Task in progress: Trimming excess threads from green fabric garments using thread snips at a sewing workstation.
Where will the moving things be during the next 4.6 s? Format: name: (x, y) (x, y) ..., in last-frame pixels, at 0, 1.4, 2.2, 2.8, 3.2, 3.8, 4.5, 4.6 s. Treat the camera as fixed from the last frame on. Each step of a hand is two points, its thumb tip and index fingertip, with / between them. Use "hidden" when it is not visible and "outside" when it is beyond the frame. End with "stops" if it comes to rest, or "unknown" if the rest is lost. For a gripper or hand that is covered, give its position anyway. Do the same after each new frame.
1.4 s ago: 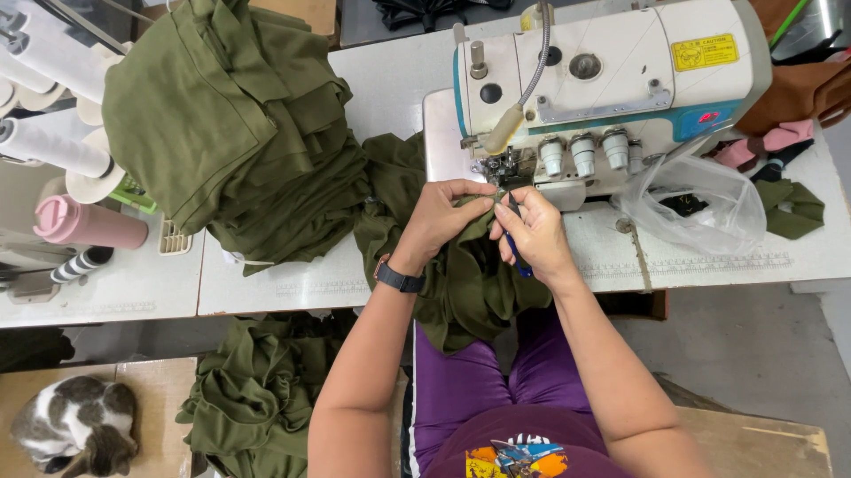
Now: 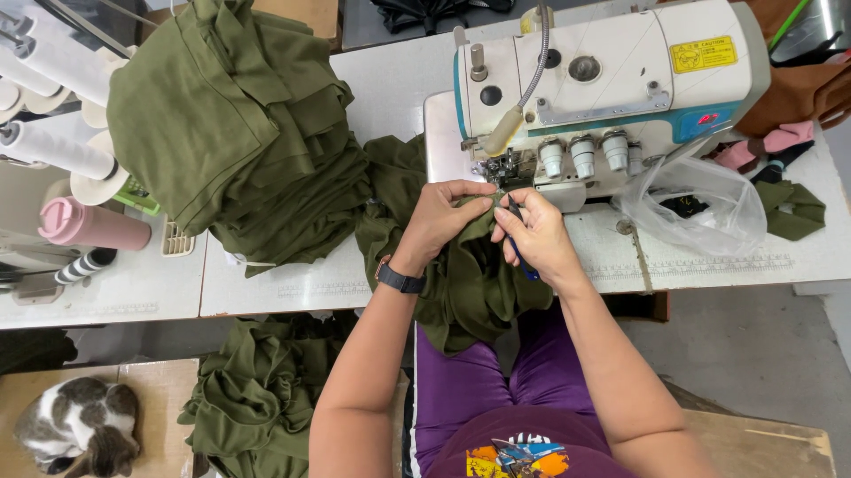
olive green garment: hidden (461, 273) (462, 273) (457, 255) (439, 240) (436, 244) stops
blue-handled thread snips: (519, 242) (519, 241) (541, 227) (542, 215) (525, 203) (528, 203) (496, 190) (484, 200)
right hand: (499, 208)/(501, 204) (497, 208)/(500, 205) (516, 203)/(519, 197) (520, 193)/(519, 194) (507, 183)/(505, 185) (508, 185)/(504, 189) (487, 179)/(488, 175) (476, 188)/(475, 187)

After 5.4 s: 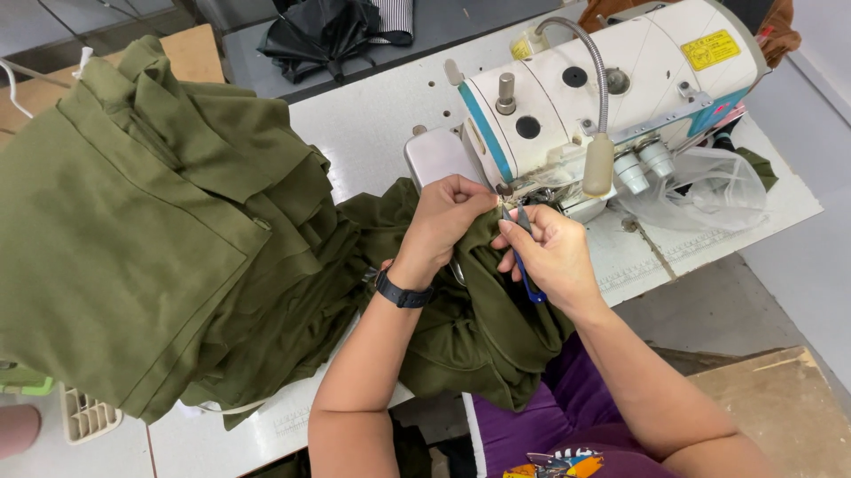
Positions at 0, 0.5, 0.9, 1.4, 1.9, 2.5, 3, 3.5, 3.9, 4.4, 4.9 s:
olive green garment: (471, 312) (470, 314) (470, 314) (470, 315) (470, 314) (468, 315) (469, 316) (469, 316) (470, 316) (471, 317) (494, 332)
blue-handled thread snips: (524, 254) (526, 254) (528, 254) (525, 252) (525, 251) (526, 251) (528, 253) (528, 252) (530, 251) (543, 264) (577, 272)
left hand: (491, 197)/(487, 193) (492, 197)/(488, 194) (495, 197)/(488, 195) (495, 195)/(485, 195) (497, 194)/(487, 195) (497, 197)/(488, 197) (496, 196)/(487, 195) (498, 197)/(490, 195) (500, 199)/(492, 196) (511, 213)/(506, 207) (565, 242)/(568, 228)
right hand: (503, 221)/(504, 219) (504, 220)/(505, 221) (505, 220)/(505, 221) (503, 219)/(503, 220) (504, 219)/(504, 220) (507, 220)/(508, 220) (507, 222)/(508, 218) (509, 218)/(509, 218) (515, 216)/(514, 218) (532, 225)/(525, 233) (571, 241)/(561, 250)

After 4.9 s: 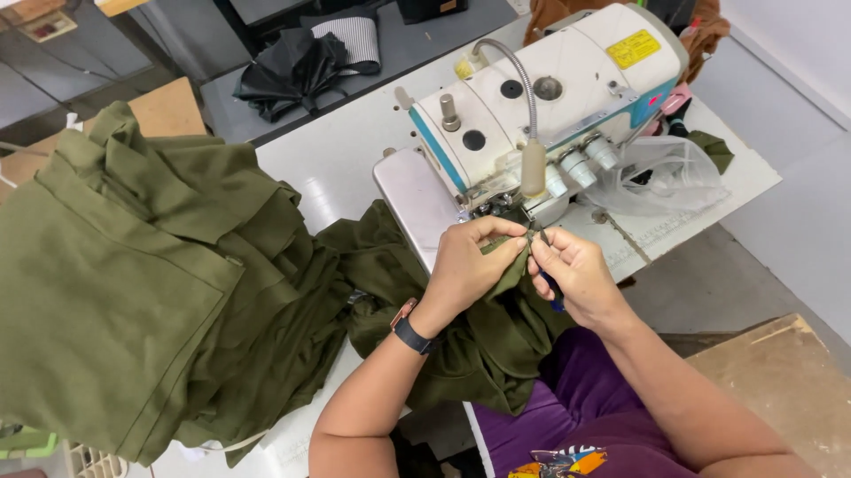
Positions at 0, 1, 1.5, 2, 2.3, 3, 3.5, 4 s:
olive green garment: (472, 336) (487, 340) (488, 342) (484, 341) stops
blue-handled thread snips: (547, 268) (542, 280) (543, 266) (544, 270) (542, 266) (558, 260) (569, 252) (569, 253)
left hand: (526, 242)/(528, 228) (526, 247)/(519, 248) (530, 245)/(526, 243) (533, 245)/(526, 250) (528, 246)/(523, 251) (527, 236)/(532, 233) (537, 236)/(544, 235) (525, 231)/(527, 231)
right hand: (537, 240)/(529, 250) (534, 239)/(531, 262) (535, 235)/(528, 254) (541, 236)/(535, 252) (539, 235)/(532, 250) (539, 241)/(536, 251) (538, 244)/(540, 233) (536, 237)/(536, 237)

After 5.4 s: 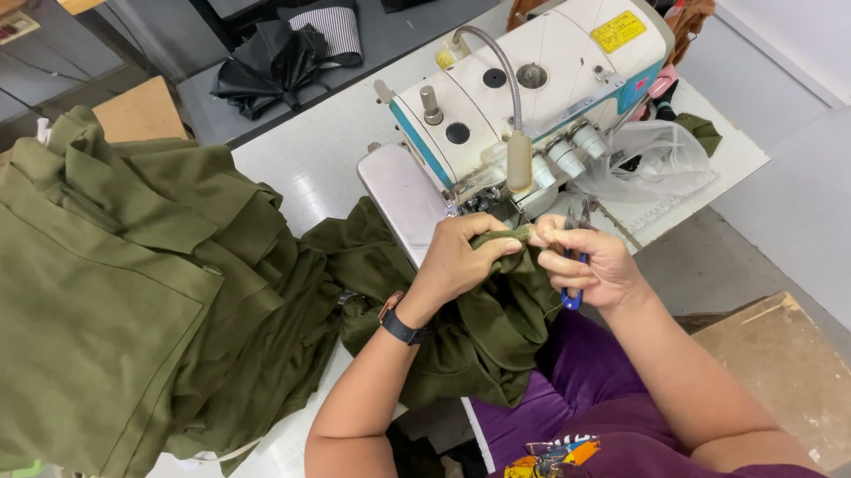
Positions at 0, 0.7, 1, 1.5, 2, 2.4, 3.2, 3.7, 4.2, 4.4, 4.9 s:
blue-handled thread snips: (576, 256) (566, 260) (570, 265) (571, 257) (577, 251) (583, 243) (559, 256) (559, 255) (563, 249) (582, 242) (566, 246)
left hand: (520, 242)/(517, 241) (511, 236)/(512, 237) (514, 234)/(516, 239) (527, 258)/(522, 251) (519, 282)/(501, 252) (500, 246)/(502, 241) (502, 241)/(502, 238) (502, 236)/(507, 234) (498, 236)/(493, 228) (493, 234)/(491, 230) (476, 224)/(481, 224)
right hand: (551, 238)/(551, 238) (543, 233)/(541, 239) (543, 238)/(544, 242) (552, 261)/(557, 267) (543, 241)/(529, 242) (551, 240)/(536, 245) (538, 240)/(523, 244) (549, 234)/(551, 242) (557, 220)/(560, 226) (560, 220)/(553, 221) (547, 224)/(541, 221)

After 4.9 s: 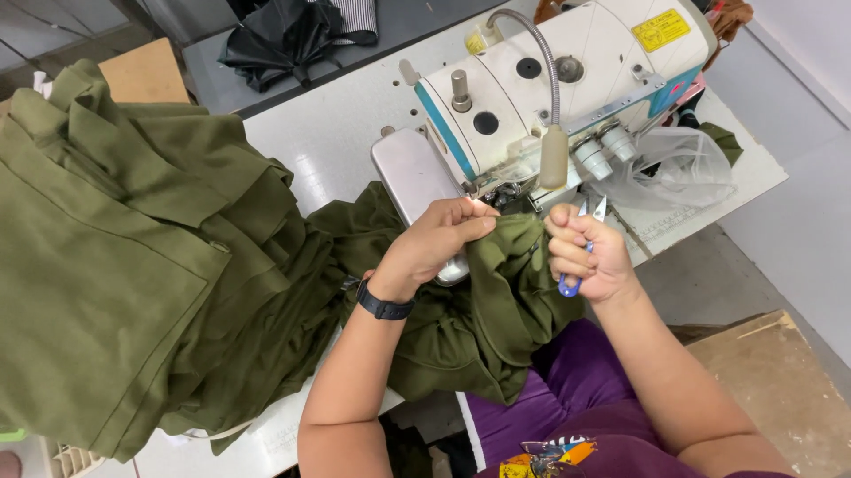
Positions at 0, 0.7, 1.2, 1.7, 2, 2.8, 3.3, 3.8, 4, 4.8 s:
blue-handled thread snips: (582, 247) (518, 246) (512, 237) (513, 233) (511, 232) (513, 232) (513, 232) (514, 232) (514, 232) (508, 226)
left hand: (492, 218)/(497, 218) (476, 206)/(482, 214) (467, 202)/(472, 210) (463, 199)/(467, 207) (464, 200)/(468, 207) (457, 200)/(465, 205) (459, 199)/(466, 207) (464, 201)/(467, 211) stops
right hand: (564, 223)/(558, 220) (505, 246)/(490, 233) (494, 233)/(481, 217) (493, 229)/(481, 214) (494, 229)/(482, 215) (496, 231)/(485, 216) (494, 230)/(484, 216) (494, 228)/(487, 213) stops

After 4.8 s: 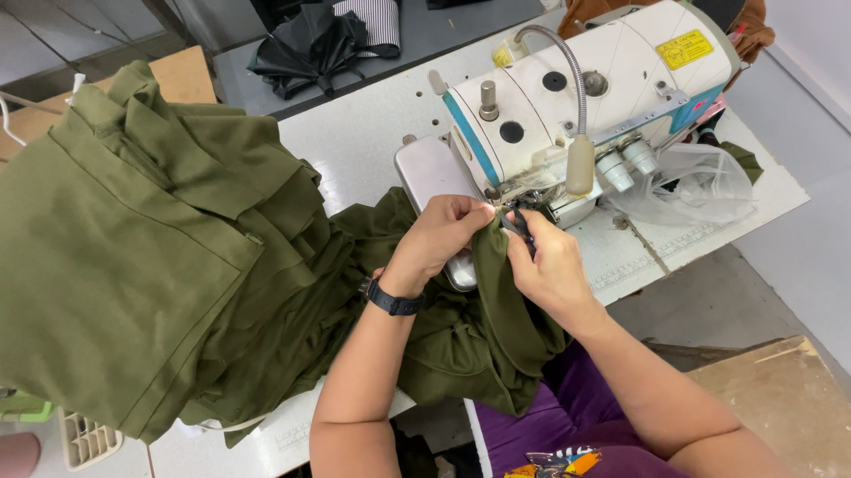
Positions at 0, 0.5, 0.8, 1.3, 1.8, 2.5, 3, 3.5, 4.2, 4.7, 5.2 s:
blue-handled thread snips: (524, 235) (514, 225) (514, 226) (518, 230) (518, 230) (517, 227) (518, 226) (584, 266) (563, 273) (559, 263) (566, 266)
left hand: (484, 213)/(489, 222) (491, 220)/(497, 229) (493, 219)/(497, 230) (491, 218)/(495, 229) (490, 218)/(494, 228) (492, 219)/(498, 228) (492, 219)/(497, 227) (485, 217)/(492, 226) (520, 255)/(524, 253) (512, 242)/(516, 245) (512, 240)/(515, 243)
right hand: (513, 231)/(508, 218) (521, 238)/(514, 218) (518, 236)/(513, 220) (514, 237)/(509, 222) (514, 237)/(509, 223) (512, 235)/(509, 221) (519, 233)/(513, 220) (561, 239)/(556, 247) (534, 267)/(529, 267) (531, 252)/(523, 246) (531, 253)/(520, 263)

